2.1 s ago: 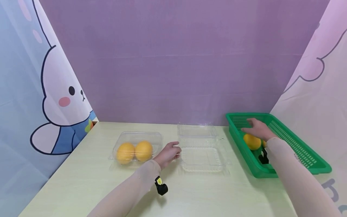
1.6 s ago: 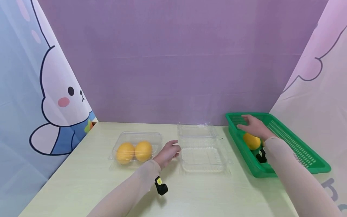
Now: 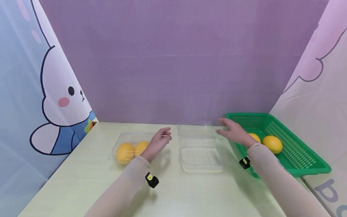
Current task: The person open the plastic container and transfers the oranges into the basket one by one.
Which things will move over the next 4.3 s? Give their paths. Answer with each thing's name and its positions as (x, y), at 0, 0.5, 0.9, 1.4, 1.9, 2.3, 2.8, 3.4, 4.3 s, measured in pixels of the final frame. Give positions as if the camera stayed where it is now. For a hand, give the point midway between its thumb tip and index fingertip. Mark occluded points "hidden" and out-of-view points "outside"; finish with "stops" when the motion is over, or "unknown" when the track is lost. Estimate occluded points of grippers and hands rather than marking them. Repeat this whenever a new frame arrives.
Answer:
left hand: (170, 132) (165, 131) (156, 130) (140, 130) (125, 130) (120, 134) (119, 137) stops
right hand: (216, 124) (210, 128) (205, 129) (197, 132) (189, 134) (183, 137) (178, 139) (169, 145) (158, 154)

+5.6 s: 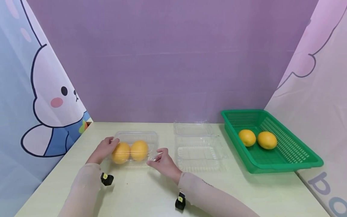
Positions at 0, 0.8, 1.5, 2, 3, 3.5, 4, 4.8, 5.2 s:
left hand: (113, 139) (114, 138) (114, 138) (113, 138) (113, 138) (110, 144) (109, 152) stops

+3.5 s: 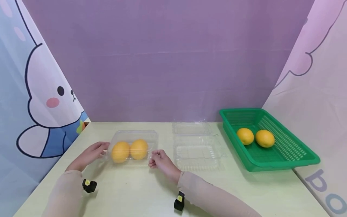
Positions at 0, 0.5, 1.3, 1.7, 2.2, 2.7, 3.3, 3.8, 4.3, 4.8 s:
left hand: (108, 144) (107, 152) (108, 153) (109, 154) (109, 154) (109, 156) (108, 157) (109, 154) (106, 148) (107, 144)

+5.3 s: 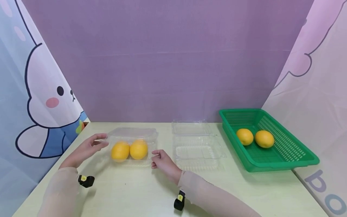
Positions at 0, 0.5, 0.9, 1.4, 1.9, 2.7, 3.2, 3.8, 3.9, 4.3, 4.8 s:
clear plastic clamshell container: (133, 146) (132, 146) (133, 144) (133, 141) (134, 139) (134, 137) (134, 136) (135, 138) (135, 139) (135, 141) (135, 145)
left hand: (106, 139) (107, 131) (108, 127) (112, 122) (114, 118) (117, 116) (119, 118) (120, 124) (119, 125) (118, 128) (118, 131)

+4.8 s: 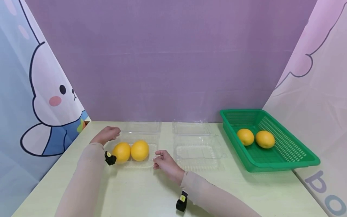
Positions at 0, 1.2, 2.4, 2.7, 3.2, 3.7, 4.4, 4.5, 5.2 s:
left hand: (118, 130) (115, 141) (114, 144) stops
right hand: (153, 157) (153, 157) (151, 158) (150, 153) (144, 149) (140, 146) (136, 148) stops

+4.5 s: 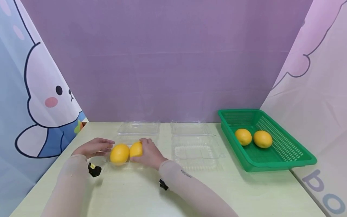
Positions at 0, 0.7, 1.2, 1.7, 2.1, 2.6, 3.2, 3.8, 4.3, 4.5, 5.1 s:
orange: (137, 151) (136, 151) (137, 150) (137, 148) (137, 146) (138, 144) (142, 142) (150, 139) (166, 139) (172, 137) (187, 134)
right hand: (134, 150) (134, 150) (134, 150) (135, 148) (135, 145) (135, 143) (139, 142) (147, 139) (163, 139) (169, 138) (185, 134)

